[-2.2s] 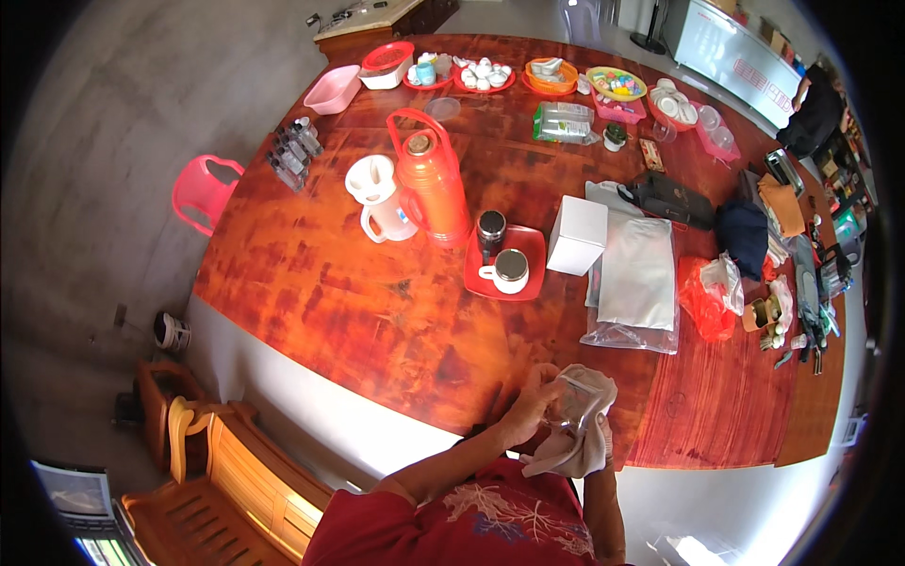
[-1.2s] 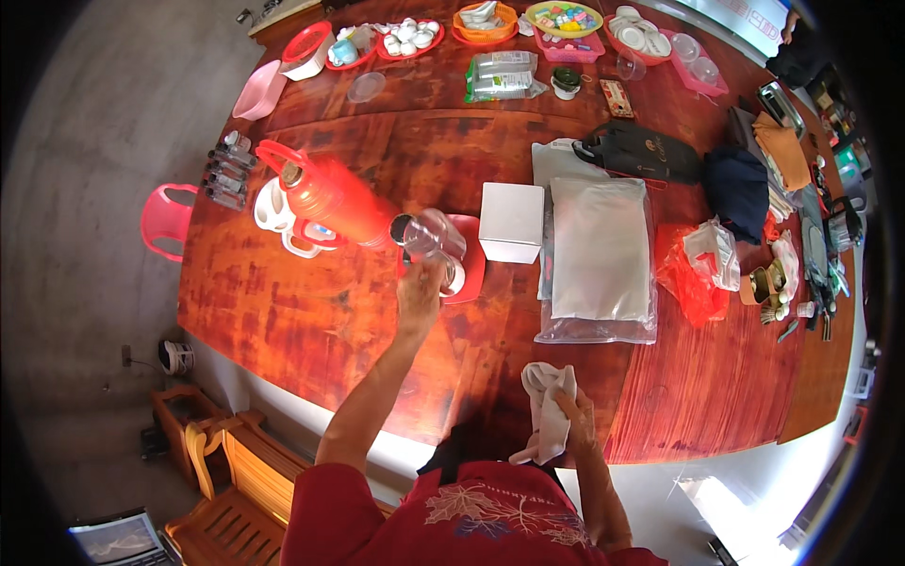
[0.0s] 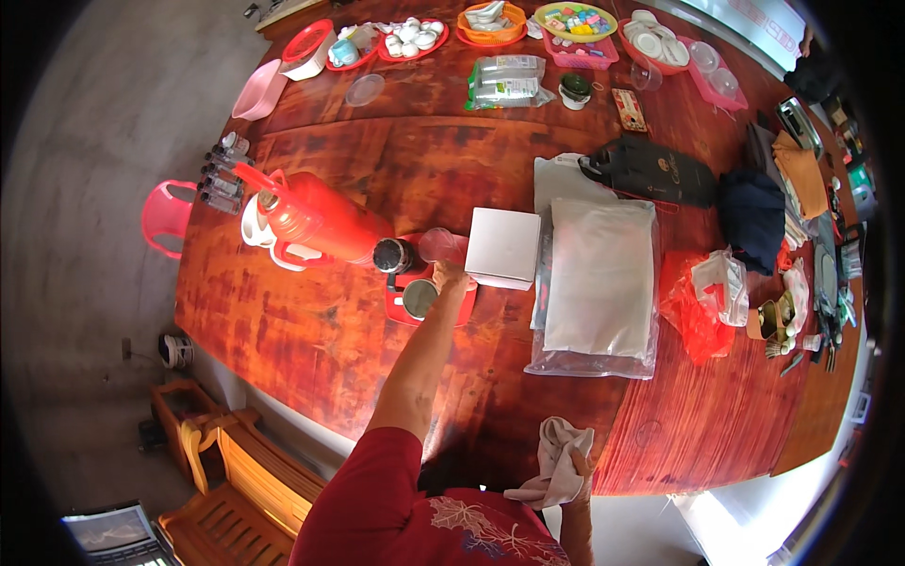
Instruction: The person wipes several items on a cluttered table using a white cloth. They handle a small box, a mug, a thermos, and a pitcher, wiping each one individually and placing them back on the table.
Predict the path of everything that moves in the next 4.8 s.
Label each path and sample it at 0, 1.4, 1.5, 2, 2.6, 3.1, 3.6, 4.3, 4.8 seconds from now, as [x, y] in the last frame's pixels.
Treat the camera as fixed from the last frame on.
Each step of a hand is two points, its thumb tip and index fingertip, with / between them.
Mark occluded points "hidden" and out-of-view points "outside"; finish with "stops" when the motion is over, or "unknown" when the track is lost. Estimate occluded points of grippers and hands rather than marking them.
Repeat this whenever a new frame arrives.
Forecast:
white cloth: [557, 461] [475, 476] [465, 486] [441, 476] [496, 472] [481, 461] [482, 458] [444, 438] [438, 437]
red thermos: [321, 219] [317, 221] [310, 235] [349, 377] [455, 436] [435, 423] [421, 450] [425, 454] [428, 465]
left hand: [460, 263]/[463, 265] [317, 244]/[311, 232] [309, 257]/[301, 244] [333, 403]/[320, 392] [426, 454]/[421, 434] [405, 443]/[403, 413] [381, 476]/[353, 430] [456, 477]/[399, 413] [454, 490]/[422, 423]
right hand: [575, 452]/[569, 436] [490, 472]/[487, 454] [479, 481]/[481, 459] [456, 478]/[465, 449] [478, 479]/[491, 465] [455, 476]/[467, 463] [460, 477]/[469, 460] [414, 424]/[410, 402] [437, 436]/[435, 418]

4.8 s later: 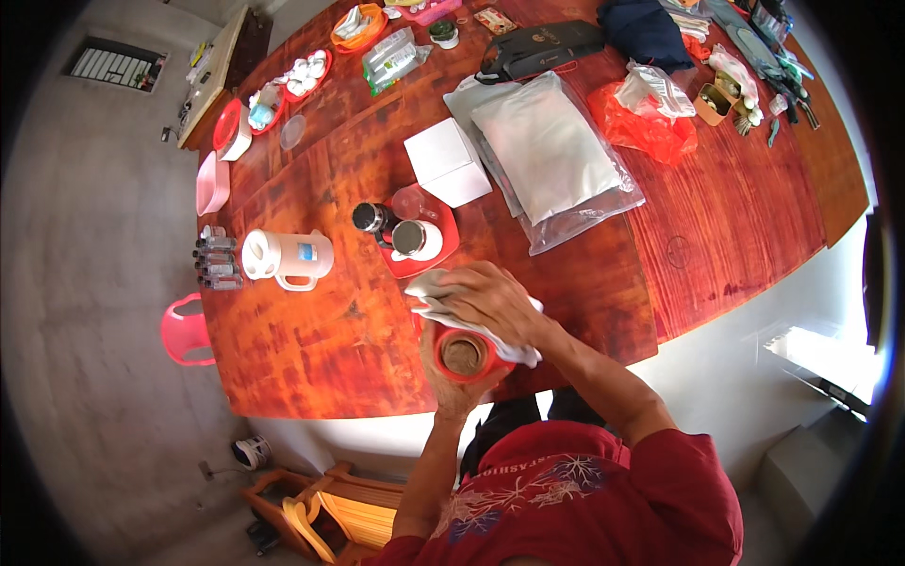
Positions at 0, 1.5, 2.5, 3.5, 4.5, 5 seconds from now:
white cloth: [460, 314] [437, 291] [523, 338] [473, 278] [559, 299] [556, 299]
red thermos: [468, 350] [476, 331] [476, 325] [467, 345] [491, 318] [506, 312]
left hand: [509, 368]/[445, 318] [504, 365]/[437, 322] [486, 355]/[434, 312] [493, 329]/[471, 276] [502, 331]/[494, 271] [518, 301]/[474, 264]
right hand: [456, 311]/[447, 299] [462, 313]/[448, 294] [522, 335]/[514, 326] [467, 315]/[478, 289] [525, 324]/[543, 298] [526, 317]/[548, 286]

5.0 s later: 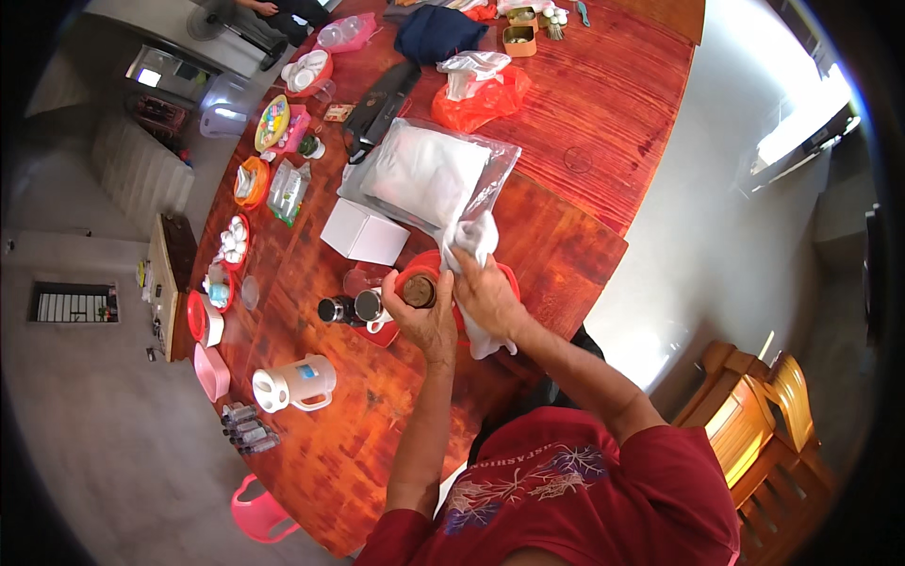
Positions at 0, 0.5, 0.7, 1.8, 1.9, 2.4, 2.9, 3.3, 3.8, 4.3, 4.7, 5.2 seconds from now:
white cloth: [474, 255] [496, 353] [488, 263] [507, 337] [488, 380] [492, 322] [522, 330] [474, 317] [474, 269] [481, 257] [483, 257] [497, 254]
red thermos: [441, 290] [448, 293] [449, 287] [451, 290] [452, 291] [454, 291] [456, 289] [430, 299] [430, 291] [444, 299] [439, 311] [443, 303]
left hand: [442, 275]/[394, 273] [453, 287]/[392, 275] [451, 282]/[394, 271] [452, 282]/[394, 271] [452, 284]/[394, 271] [444, 278]/[397, 263] [441, 283]/[390, 263] [467, 343]/[422, 285] [418, 309]/[387, 291] [455, 330]/[404, 319] [458, 344]/[418, 332] [464, 355]/[417, 326]
right hand: [463, 285]/[460, 251] [497, 357]/[486, 321] [471, 317]/[472, 276] [508, 328]/[508, 324] [491, 358]/[492, 354] [488, 345]/[483, 330] [525, 299]/[510, 297] [466, 304]/[455, 293] [470, 263]/[468, 258] [470, 270]/[466, 266] [492, 285]/[481, 276] [494, 269]/[486, 266]

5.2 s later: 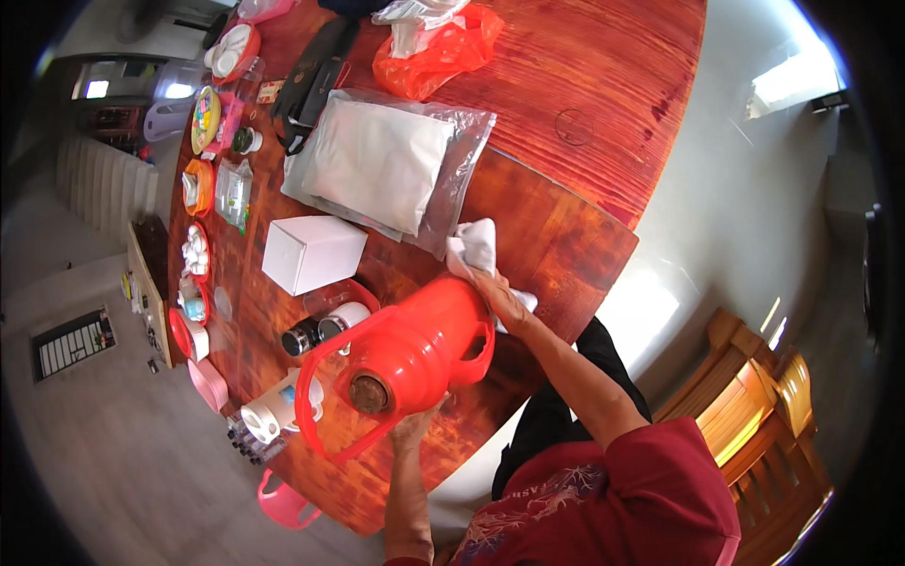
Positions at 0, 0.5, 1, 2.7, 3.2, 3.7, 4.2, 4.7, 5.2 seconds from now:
white cloth: [478, 255] [518, 342] [510, 304] [381, 344] [426, 258] [446, 297] [382, 356] [404, 359] [434, 322]
red thermos: [413, 344] [429, 350] [432, 351] [427, 362] [427, 357] [425, 363] stops
left hand: [444, 407]/[386, 376] [460, 384]/[384, 375] [452, 379]/[372, 366] [381, 364]/[373, 331] [413, 272]/[426, 260] [453, 302]/[443, 288] [417, 383]/[404, 372] [392, 381]/[399, 355] [430, 283]/[451, 262]
right hand: [474, 278]/[466, 267] [481, 370]/[483, 328] [480, 312]/[497, 302] [448, 359]/[434, 313] [450, 334]/[438, 297] [450, 337]/[436, 300] [446, 342]/[429, 303] [447, 341]/[432, 301] [439, 351]/[432, 304]

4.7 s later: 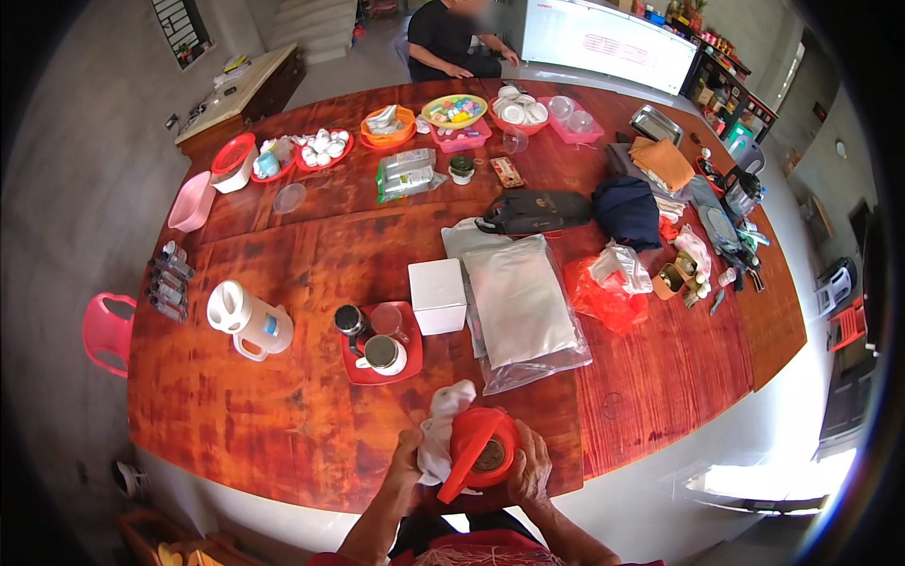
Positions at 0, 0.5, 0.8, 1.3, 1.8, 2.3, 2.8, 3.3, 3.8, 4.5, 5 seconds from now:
white cloth: [441, 427] [454, 421] [449, 428] [440, 443] [455, 470] [471, 495] [466, 454] [434, 503] [396, 457] [323, 460] [292, 461]
red thermos: [482, 447] [479, 448] [483, 447] [477, 449] [486, 497] [479, 461] [471, 419] [484, 481] [444, 427] [262, 288] [298, 249]
left hand: [418, 430]/[436, 421] [488, 404]/[501, 404] [463, 408]/[469, 404] [439, 455]/[457, 443] [435, 426]/[457, 417] [427, 458]/[456, 449] [412, 404]/[437, 385] [442, 395]/[468, 383] [430, 427]/[415, 412] [307, 440]/[322, 442] [280, 444]/[293, 449]
right hand: [518, 450]/[522, 423] [515, 451]/[525, 426] [525, 452]/[532, 431] [503, 475]/[507, 467] [543, 503]/[537, 494] [527, 482]/[531, 489] [506, 478]/[510, 482] [579, 488]/[567, 480] [557, 440]/[562, 460] [291, 286]/[295, 306] [314, 252]/[316, 269]

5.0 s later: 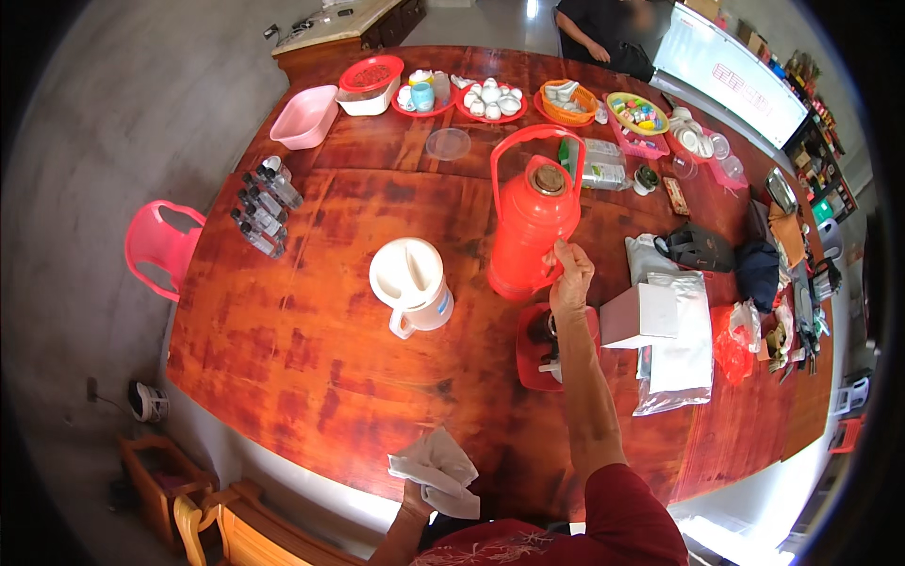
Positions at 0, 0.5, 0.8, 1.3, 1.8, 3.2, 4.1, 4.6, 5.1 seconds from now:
white cloth: [438, 470] [434, 450] [440, 430] [482, 383] [540, 438] [680, 472] [691, 505] [687, 515] [687, 513]
red thermos: [533, 229] [527, 243] [533, 249] stops
white pitcher lid: [406, 272] [406, 272] [406, 272] [406, 272] [406, 272] [679, 543] [682, 556] outside [722, 537]
left hand: [425, 448]/[441, 456] [409, 435]/[433, 431] [414, 420]/[438, 411] [434, 373]/[438, 366] [393, 275]/[388, 281] [637, 500]/[627, 494] [656, 525]/[646, 516] [656, 555]/[650, 546] [660, 526]/[651, 506]
right hand: [561, 241]/[558, 262] [553, 257]/[550, 276] [552, 274]/[557, 278] [495, 392]/[495, 379] [559, 427]/[552, 413] [644, 517]/[666, 500] [678, 531]/[686, 516] [708, 496]/[691, 470] [707, 496]/[708, 463]

